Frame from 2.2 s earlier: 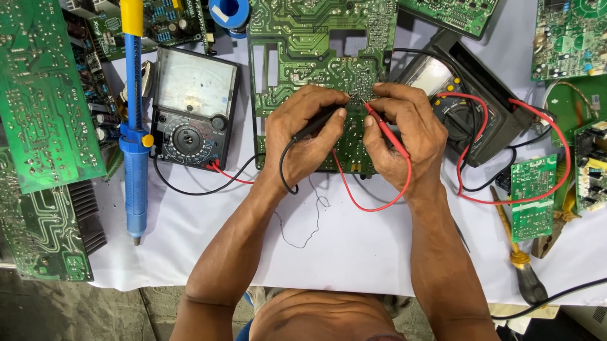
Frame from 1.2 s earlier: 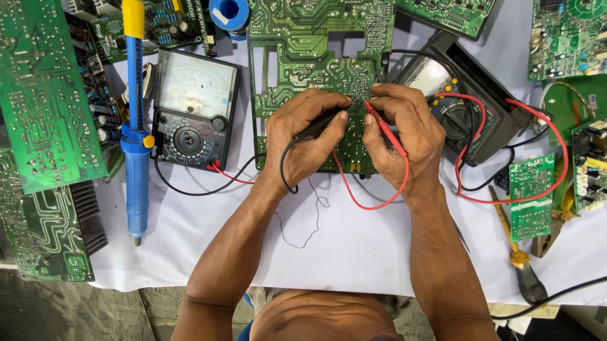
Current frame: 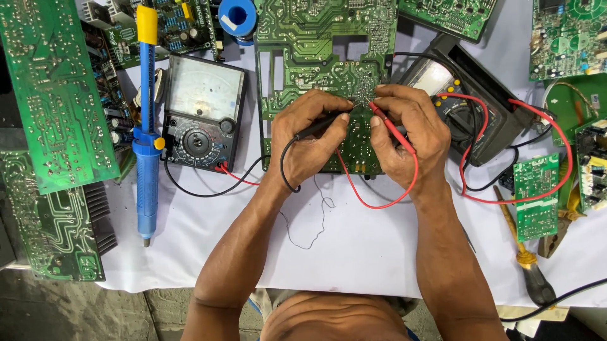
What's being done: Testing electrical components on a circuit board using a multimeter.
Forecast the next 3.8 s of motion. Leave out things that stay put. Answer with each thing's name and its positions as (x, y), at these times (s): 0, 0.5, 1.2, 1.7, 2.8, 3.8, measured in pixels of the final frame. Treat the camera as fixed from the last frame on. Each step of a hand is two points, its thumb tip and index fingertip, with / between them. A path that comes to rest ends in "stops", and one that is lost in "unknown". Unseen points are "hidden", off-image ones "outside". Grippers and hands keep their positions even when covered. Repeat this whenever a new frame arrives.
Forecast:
left hand: (345, 113)/(351, 104) (346, 110)/(354, 102) (347, 112)/(352, 105) (346, 111)/(352, 102) (340, 102)/(346, 90) (345, 112)/(348, 104)

